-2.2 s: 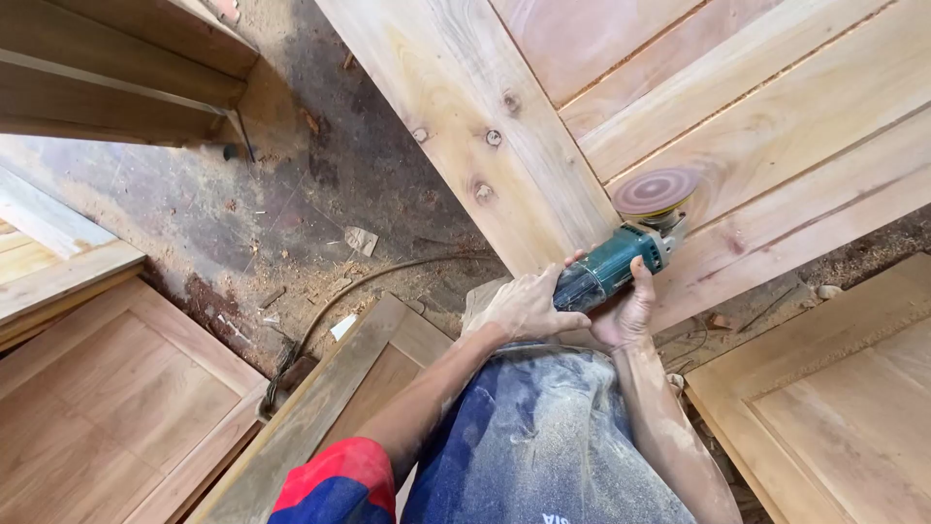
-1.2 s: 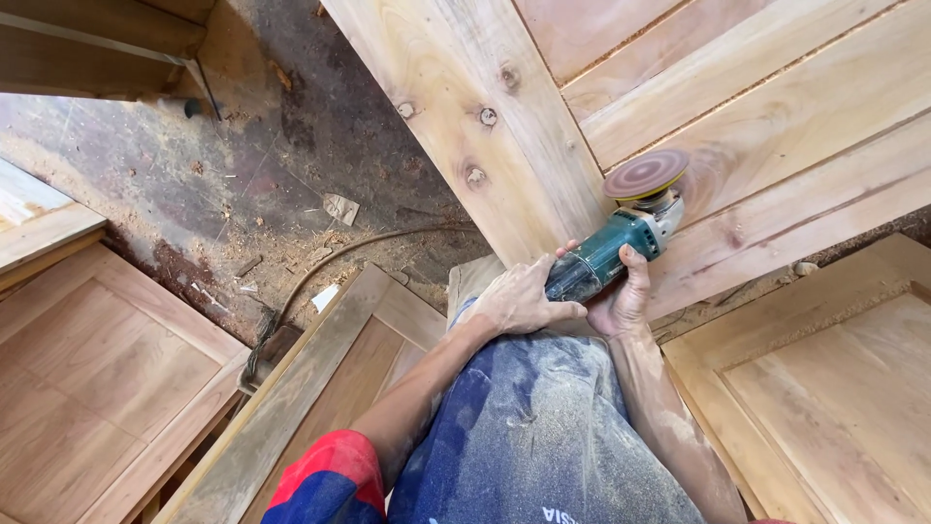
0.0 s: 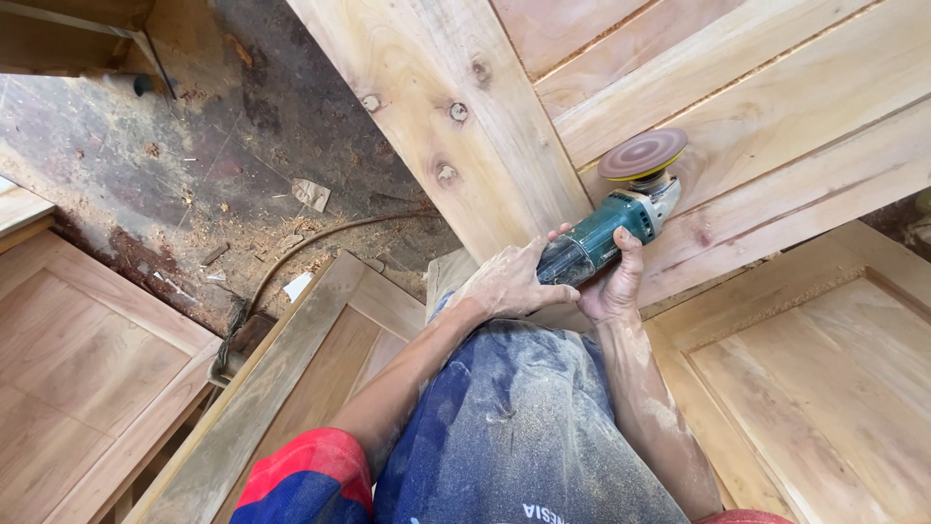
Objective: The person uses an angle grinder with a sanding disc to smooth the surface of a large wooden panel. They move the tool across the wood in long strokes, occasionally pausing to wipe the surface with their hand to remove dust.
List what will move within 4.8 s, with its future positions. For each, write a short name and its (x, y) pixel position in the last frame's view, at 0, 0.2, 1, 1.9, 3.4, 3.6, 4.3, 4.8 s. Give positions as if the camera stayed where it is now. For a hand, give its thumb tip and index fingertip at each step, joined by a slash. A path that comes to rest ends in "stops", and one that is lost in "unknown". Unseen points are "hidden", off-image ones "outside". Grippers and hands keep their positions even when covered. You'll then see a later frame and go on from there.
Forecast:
teal angle grinder with sanding disc: (608, 230) (624, 223) (714, 174) (893, 74) outside outside outside outside
black power cord: (320, 236) (320, 236) (320, 236) (320, 236) (605, 341) (632, 329) (444, 254) (444, 254)
left hand: (590, 297)/(559, 243) (605, 288)/(572, 242) (687, 238)/(642, 201) (871, 147)/(807, 94) (549, 413)/(547, 418) (564, 393)/(562, 388) outside outside
right hand: (615, 225)/(583, 220) (630, 219)/(594, 214) (724, 166)/(679, 167) (910, 67)/(839, 78) outside outside outside outside

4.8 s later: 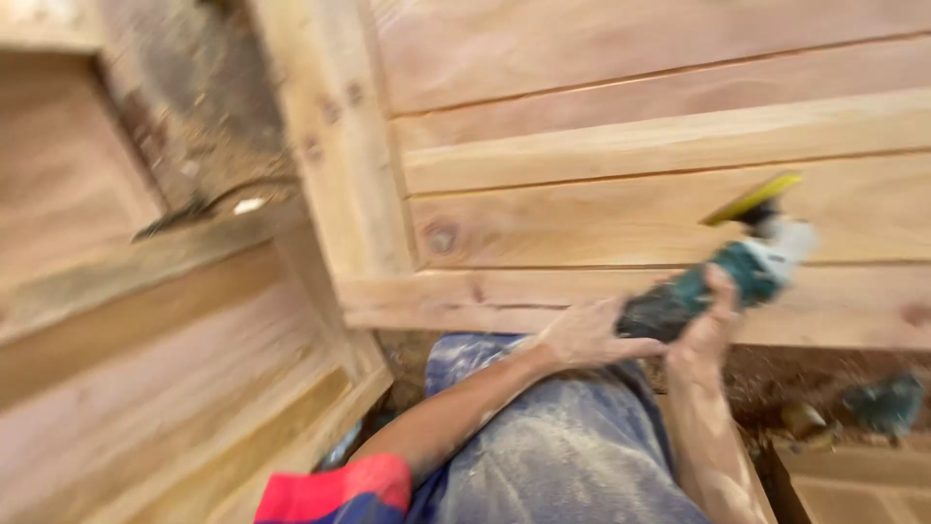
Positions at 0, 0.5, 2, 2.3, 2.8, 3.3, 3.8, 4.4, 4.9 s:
teal angle grinder with sanding disc: (716, 282) (665, 312) (873, 235) (911, 215) (919, 205) (902, 201) (843, 201) (760, 203) (675, 212)
black power cord: (255, 183) (542, 355) hidden hidden hidden hidden (580, 309) (538, 311) (490, 312)
left hand: (665, 349)/(637, 312) (450, 224)/(426, 189) (800, 296)/(774, 246) (840, 269)/(809, 226) (843, 254)/(810, 222) (829, 248)/(800, 217) (771, 243)/(750, 218) (688, 247)/(682, 223) (608, 252)/(611, 228)
right hand: (706, 266)/(702, 271) (695, 288)/(686, 282) (902, 242)/(838, 221) outside/(875, 207) outside/(886, 199) outside/(873, 190) (881, 184)/(822, 183) (788, 189)/(742, 190) (696, 199)/(661, 197)

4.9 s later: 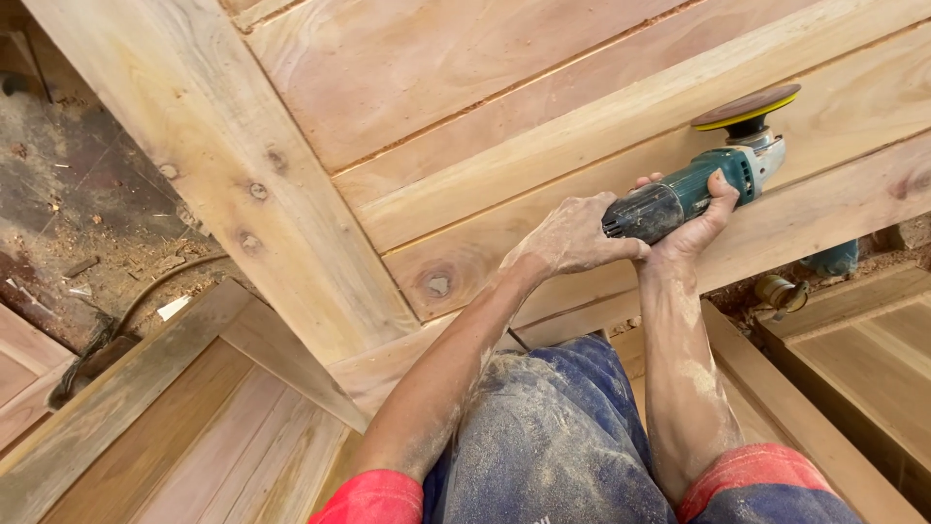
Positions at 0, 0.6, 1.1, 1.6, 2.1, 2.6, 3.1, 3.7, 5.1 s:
teal angle grinder with sanding disc: (695, 186) (570, 258) (608, 262) (646, 227) (646, 213) (654, 201) (625, 210) (531, 256) (862, 116)
black power cord: (518, 341) (447, 389) (519, 379) hidden hidden hidden hidden (412, 359) (642, 279)
left hand: (645, 252)/(622, 218) (541, 336)/(521, 290) (565, 338)/(544, 277) (610, 294)/(581, 241) (607, 274)/(580, 226) (614, 259)/(592, 217) (582, 270)/(564, 231) (481, 317)/(477, 272) (812, 178)/(767, 154)
right hand: (718, 168)/(669, 173) (588, 238)/(552, 239) (631, 252)/(580, 243) (668, 215)/(624, 213) (667, 204)/(633, 208) (677, 187)/(650, 196) (644, 195)/(619, 203) (543, 240)/(533, 240) (889, 96)/(837, 114)

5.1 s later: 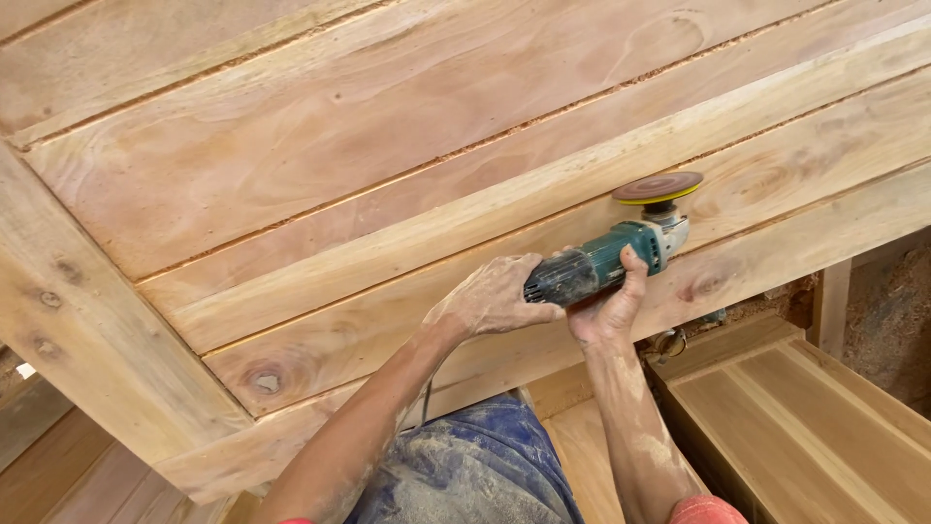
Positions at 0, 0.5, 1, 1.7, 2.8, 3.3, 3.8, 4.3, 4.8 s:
teal angle grinder with sanding disc: (608, 258) (707, 214) (780, 233) (663, 357) (695, 232) (694, 226) (707, 223) (716, 222) (696, 232)
left hand: (560, 316)/(544, 280) (661, 269)/(634, 241) (743, 294)/(719, 236) (620, 440)/(592, 371) (670, 292)/(631, 245) (663, 285)/(629, 241) (675, 281)/(642, 236) (680, 281)/(646, 236) (672, 288)/(631, 242)
right hand: (623, 244)/(602, 246) (733, 197)/(687, 201) (828, 221)/(768, 213) (694, 345)/(642, 321) (711, 224)/(684, 225) (710, 216)/(687, 219) (722, 211)/(699, 213) (732, 208)/(706, 210) (706, 219)/(683, 218)

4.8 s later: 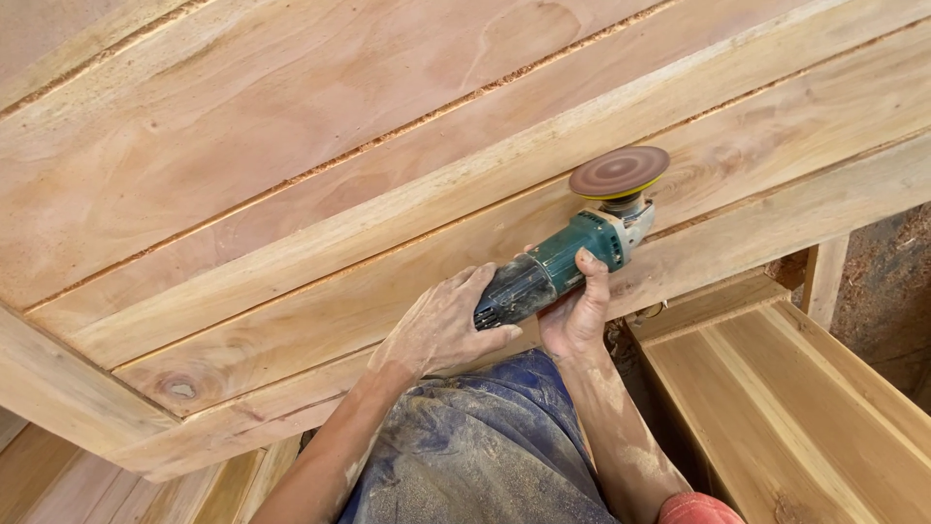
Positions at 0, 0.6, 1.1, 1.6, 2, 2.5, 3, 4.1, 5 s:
teal angle grinder with sanding disc: (563, 262) (632, 231) (709, 196) (802, 153) (756, 176) (630, 232) (551, 287) (687, 450) outside
left hand: (517, 333)/(499, 270) (580, 303)/(562, 245) (655, 267)/(631, 213) (741, 228)/(711, 184) (696, 247)/(669, 198) (587, 306)/(563, 248) (525, 366)/(493, 292) outside/(612, 450) (671, 306)/(648, 318)
right hand: (575, 248)/(563, 238) (647, 218)/(627, 213) (728, 178)/(702, 178) (840, 134)/(796, 133) (787, 156)/(750, 155) (648, 217)/(629, 211) (566, 270)/(557, 262) (706, 423)/(670, 406) outside

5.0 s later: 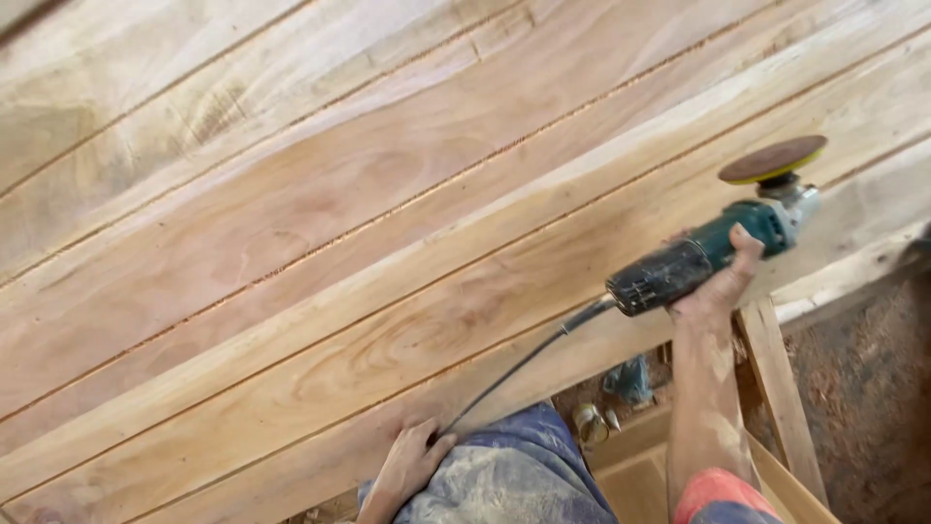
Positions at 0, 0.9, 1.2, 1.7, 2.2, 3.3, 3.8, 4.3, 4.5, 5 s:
teal angle grinder with sanding disc: (710, 250) outside outside outside outside outside outside outside outside outside
black power cord: (509, 373) (542, 402) (576, 388) (678, 262) (698, 220) (718, 208) (688, 208) (670, 220) (669, 221) (634, 239)
left hand: (454, 436)/(438, 449) (393, 473)/(404, 508) (458, 491)/(456, 510) (592, 331)/(580, 352) (634, 269)/(620, 290) (647, 248)/(639, 264) (623, 254)/(618, 275) (616, 261)/(618, 280) (615, 271)/(617, 290) (568, 308)/(565, 326)
right hand: (729, 227)/(715, 212) outside outside outside outside outside outside outside outside outside

